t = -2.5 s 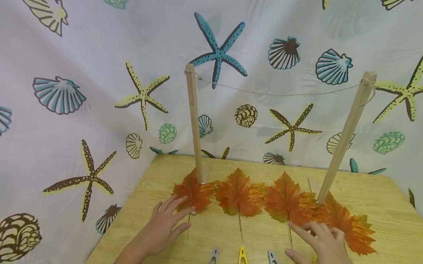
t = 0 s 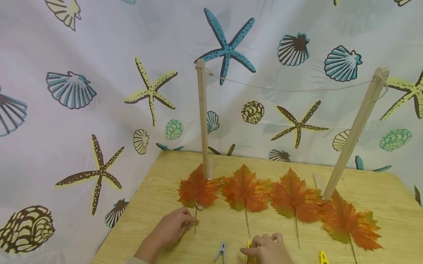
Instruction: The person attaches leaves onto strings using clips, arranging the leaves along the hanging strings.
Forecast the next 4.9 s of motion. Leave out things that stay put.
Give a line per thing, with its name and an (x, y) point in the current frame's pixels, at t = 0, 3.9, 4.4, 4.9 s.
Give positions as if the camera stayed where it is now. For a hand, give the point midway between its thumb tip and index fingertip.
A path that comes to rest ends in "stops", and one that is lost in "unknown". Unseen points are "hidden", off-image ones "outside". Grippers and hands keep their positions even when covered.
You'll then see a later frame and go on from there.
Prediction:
orange maple leaf: (198, 189) (174, 205) (165, 220) (163, 225)
gray-blue clothespin: (221, 252) hidden hidden (225, 242)
left hand: (187, 216) (200, 215) (202, 202) (198, 201)

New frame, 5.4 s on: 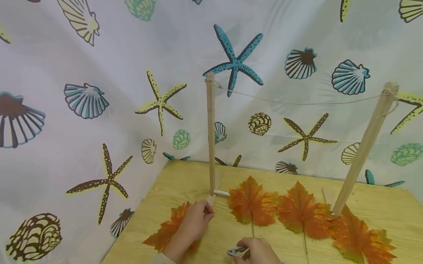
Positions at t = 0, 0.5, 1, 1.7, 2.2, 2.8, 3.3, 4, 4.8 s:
orange maple leaf: (171, 229) (170, 234) (186, 237) (201, 231) (206, 227) (215, 217) (219, 210) (226, 202) (226, 195)
gray-blue clothespin: (237, 252) (235, 248) (237, 236) (238, 223) (237, 216) (239, 201) (237, 186) (235, 171) (236, 144)
left hand: (203, 207) (201, 204) (203, 196) (203, 186) (205, 184) (211, 175) (213, 171) (215, 164) (217, 156)
right hand: (222, 241) (220, 235) (220, 225) (219, 212) (220, 206) (220, 193) (219, 182) (217, 165) (218, 141)

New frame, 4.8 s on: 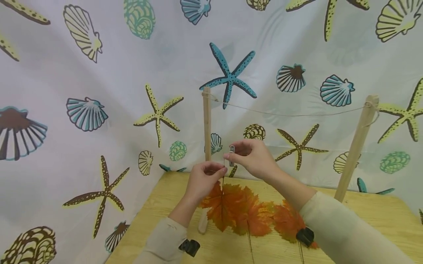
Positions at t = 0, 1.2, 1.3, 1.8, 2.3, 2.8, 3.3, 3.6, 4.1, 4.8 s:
orange maple leaf: (223, 204) (225, 180) (225, 179) (224, 170) (227, 165) (225, 158) stops
gray-blue clothespin: (232, 153) (232, 125) (233, 123) (232, 119) (230, 109) (231, 97) (227, 103) (226, 104) (226, 103) (226, 107)
left hand: (214, 165) (215, 145) (215, 144) (215, 135) (216, 130) (217, 124) (216, 122) (216, 120) (217, 118) (215, 121)
right hand: (214, 150) (215, 123) (216, 121) (216, 117) (214, 105) (216, 92) (212, 98) stops

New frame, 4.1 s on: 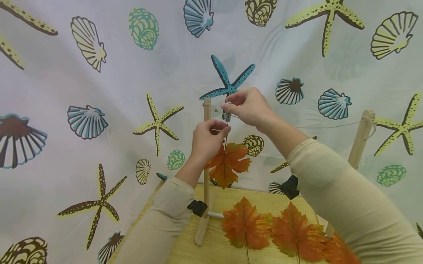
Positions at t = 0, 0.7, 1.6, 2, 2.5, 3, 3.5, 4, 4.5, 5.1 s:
gray-blue clothespin: (227, 113) (227, 117) (225, 121) stops
left hand: (217, 128) (215, 131) (212, 133) (211, 136) (213, 138) (214, 142) (217, 152) (219, 157) (219, 162) (221, 165)
right hand: (212, 107) (212, 109) (217, 112) (222, 114) (226, 121) (226, 130) (228, 145) (230, 152) (229, 162) (230, 167)

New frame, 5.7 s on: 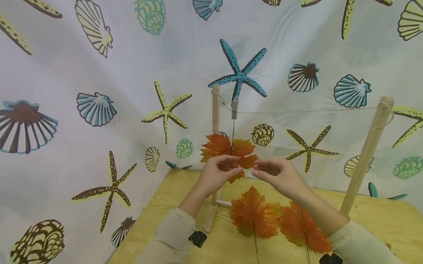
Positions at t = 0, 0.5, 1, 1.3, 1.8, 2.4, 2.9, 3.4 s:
left hand: (228, 161) (228, 164) (230, 176) (231, 182) (232, 192) (236, 202) (238, 214) (242, 222)
right hand: (239, 165) (237, 171) (238, 184) (239, 192) (239, 204) (241, 219) (241, 230) (246, 243)

